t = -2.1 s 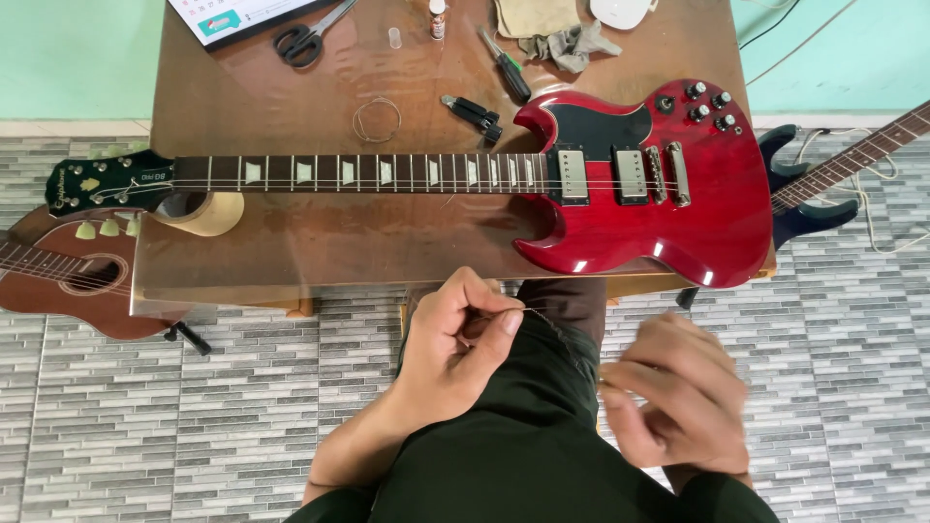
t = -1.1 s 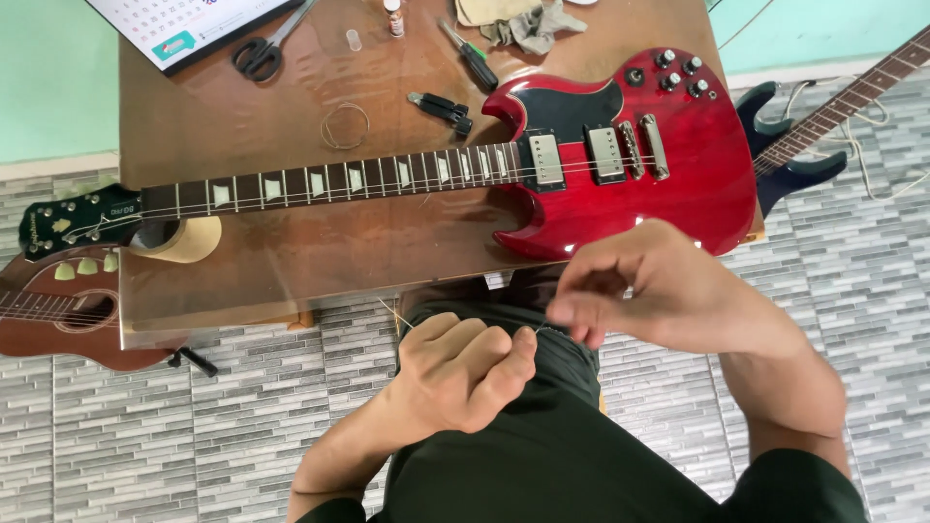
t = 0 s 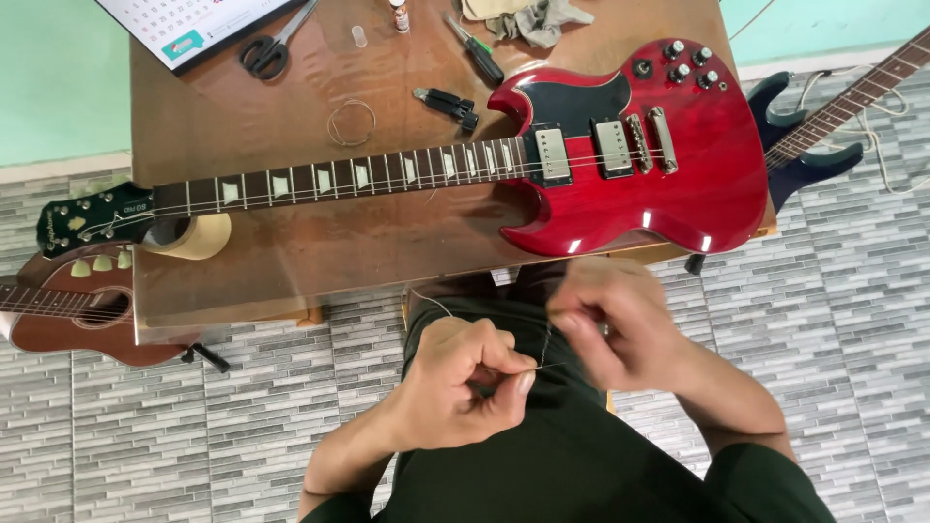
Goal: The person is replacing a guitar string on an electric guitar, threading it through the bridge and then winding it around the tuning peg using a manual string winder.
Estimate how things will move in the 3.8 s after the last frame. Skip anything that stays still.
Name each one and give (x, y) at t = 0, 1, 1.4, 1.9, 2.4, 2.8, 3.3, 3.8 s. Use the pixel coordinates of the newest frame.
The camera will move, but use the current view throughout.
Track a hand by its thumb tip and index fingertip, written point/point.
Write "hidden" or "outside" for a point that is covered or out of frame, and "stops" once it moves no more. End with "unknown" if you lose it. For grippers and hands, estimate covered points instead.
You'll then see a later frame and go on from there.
thin metal guitar string: (539, 368) (547, 349) (536, 346) (540, 379) (537, 372) (543, 374) (537, 349) (537, 345)
right hand: (565, 325)/(575, 340) (624, 426)/(623, 421) (558, 407)/(561, 403) (534, 377)/(542, 372) (540, 320)/(539, 318) (543, 321)/(542, 315) (587, 325)/(609, 344) (560, 398)/(569, 405)

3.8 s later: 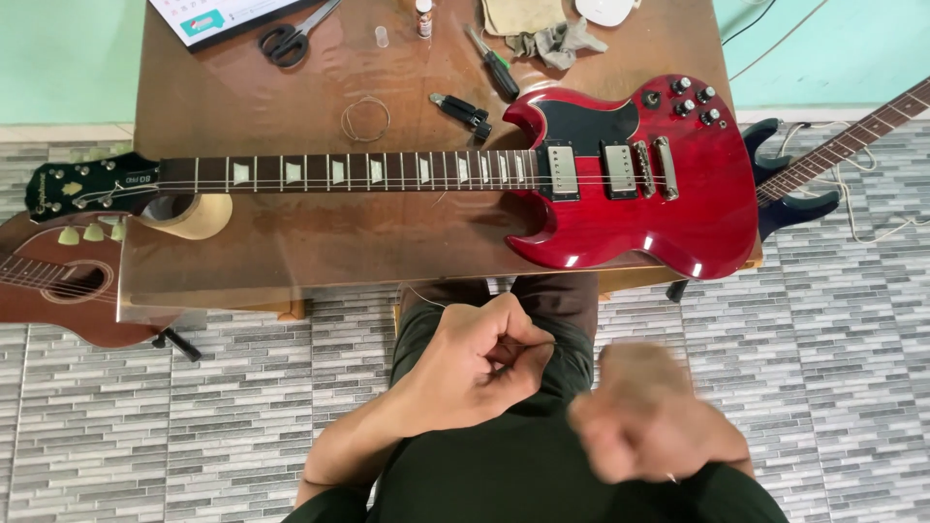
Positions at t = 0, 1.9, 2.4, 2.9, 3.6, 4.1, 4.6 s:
thin metal guitar string: (555, 343) (557, 326) (548, 317) (549, 310) (543, 303) (571, 315) (562, 318)
left hand: (546, 355)/(525, 355) (550, 337)/(533, 343) (537, 326)/(534, 330) (542, 315)/(524, 328) (539, 306)/(523, 315) (560, 322)/(561, 311) (550, 322)/(546, 311)
right hand: (573, 397)/(579, 406) (640, 454)/(644, 419) (610, 330)/(614, 351) (624, 281)/(605, 305) (532, 384)/(531, 370) (581, 332)/(576, 321) (589, 335)/(584, 332)

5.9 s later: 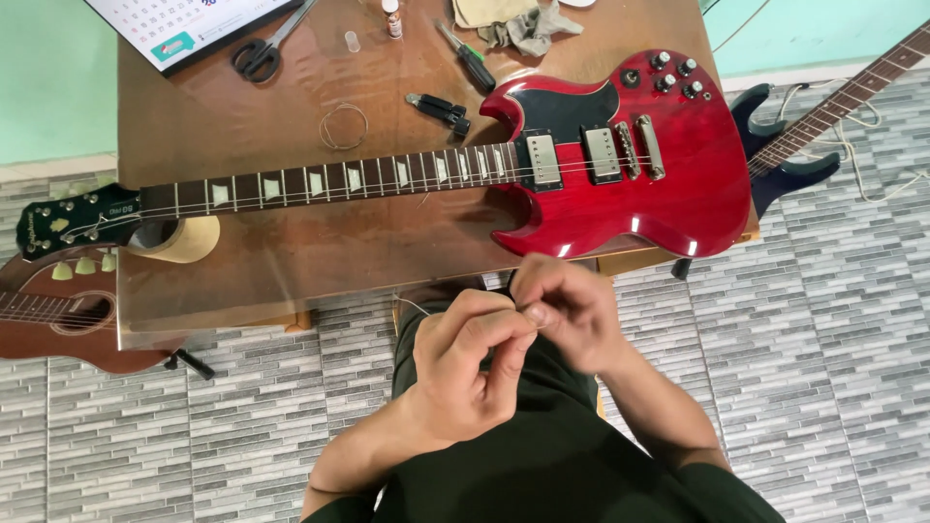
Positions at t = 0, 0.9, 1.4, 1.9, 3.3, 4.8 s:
thin metal guitar string: (535, 323) (547, 320) (560, 345) (547, 348) (551, 351) (556, 338)
left hand: (524, 330)/(526, 322) (526, 323)/(532, 322) (540, 342)/(543, 340) (530, 344)/(532, 344) (528, 351)/(535, 347) (535, 343)/(539, 335)
right hand: (540, 316)/(531, 311) (579, 324)/(578, 327) (573, 303)/(576, 300) (562, 304)/(563, 303) (549, 382)/(537, 369) (543, 383)/(553, 371)

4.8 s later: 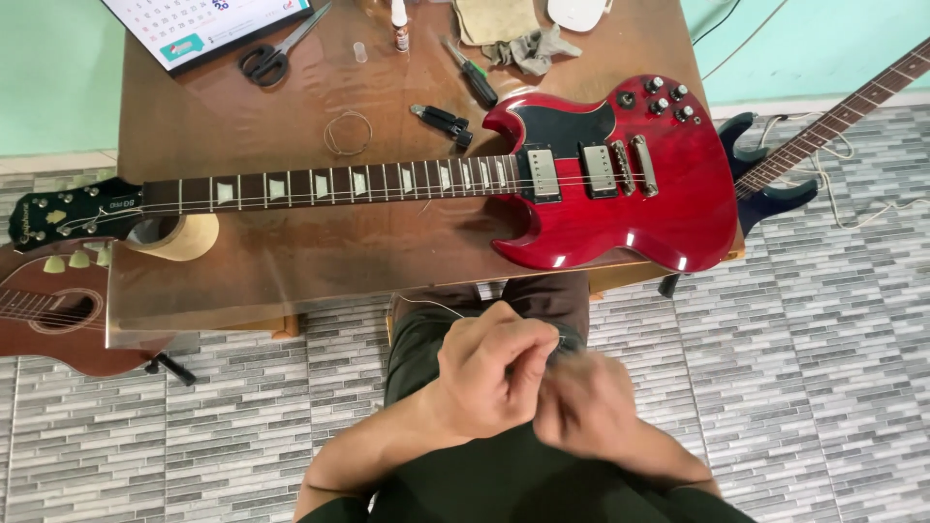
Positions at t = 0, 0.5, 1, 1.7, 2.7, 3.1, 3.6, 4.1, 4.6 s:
thin metal guitar string: (561, 337) (564, 348) (564, 333) (562, 352) (550, 335) (537, 311) (541, 306) (547, 305) (552, 311)
left hand: (542, 340)/(547, 332) (546, 345)/(549, 339) (546, 332)/(550, 330) (545, 349)/(548, 345) (533, 337)/(535, 329) (522, 313)/(526, 305) (526, 310)/(527, 308) (531, 300)/(544, 301) (539, 309)/(544, 311)
right hand: (546, 382)/(556, 371) (553, 401)/(567, 418) (549, 395)/(544, 378) (567, 282)/(564, 285) (551, 286)/(544, 289) (532, 380)/(532, 362) (580, 367)/(596, 390) (577, 282)/(576, 274) (532, 234)/(530, 238)

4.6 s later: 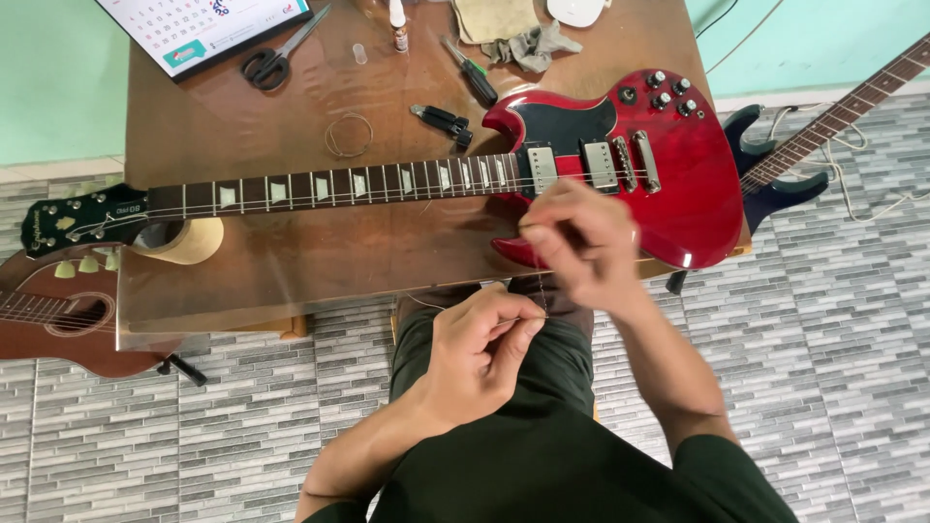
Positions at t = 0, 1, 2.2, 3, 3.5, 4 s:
thin metal guitar string: (546, 315) (537, 310) (534, 299) (534, 313) (523, 294) (525, 294)
left hand: (533, 314)/(539, 315) (523, 307)/(525, 309) (523, 299)/(524, 302) (520, 315)/(521, 315) (512, 300)/(515, 298) (512, 301)/(515, 302)
right hand: (527, 238)/(525, 242) (530, 378)/(536, 372) (542, 403)/(561, 405) (518, 310)/(527, 317) (564, 418)/(548, 399) (573, 230)/(579, 248)

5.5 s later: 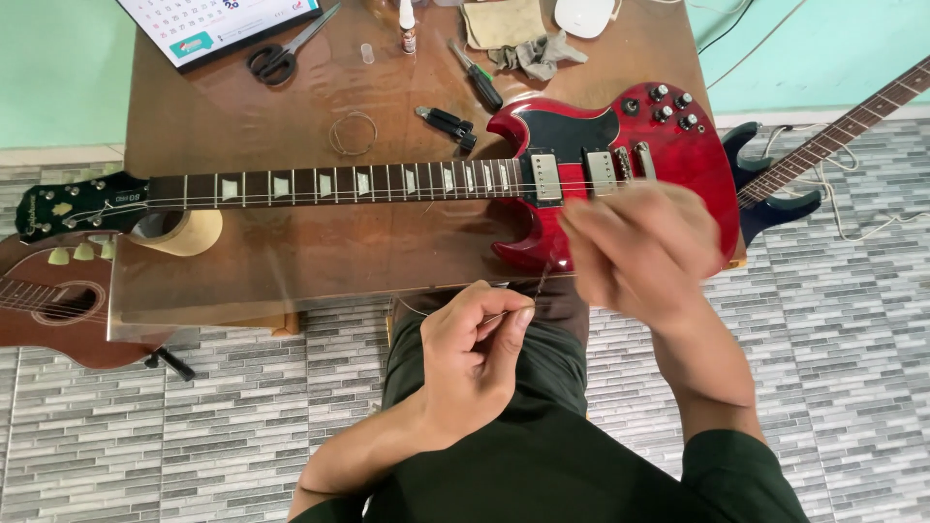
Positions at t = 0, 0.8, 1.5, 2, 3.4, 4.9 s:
thin metal guitar string: (533, 304) (536, 305) (520, 284) (484, 283) (362, 262) (419, 265)
black string winder with cutter: (448, 125) (448, 125) (448, 125) (448, 125) (448, 130) (451, 284)
left hand: (524, 309)/(527, 312) (522, 317)/(525, 315) (509, 292)/(510, 289) (464, 287)/(467, 284) (353, 270)/(359, 267) (405, 280)/(424, 277)
right hand: (584, 217)/(588, 238) (579, 174)/(579, 170) (635, 372)/(651, 409) (467, 342)/(469, 336) (449, 118)/(461, 149) (435, 306)/(436, 254)

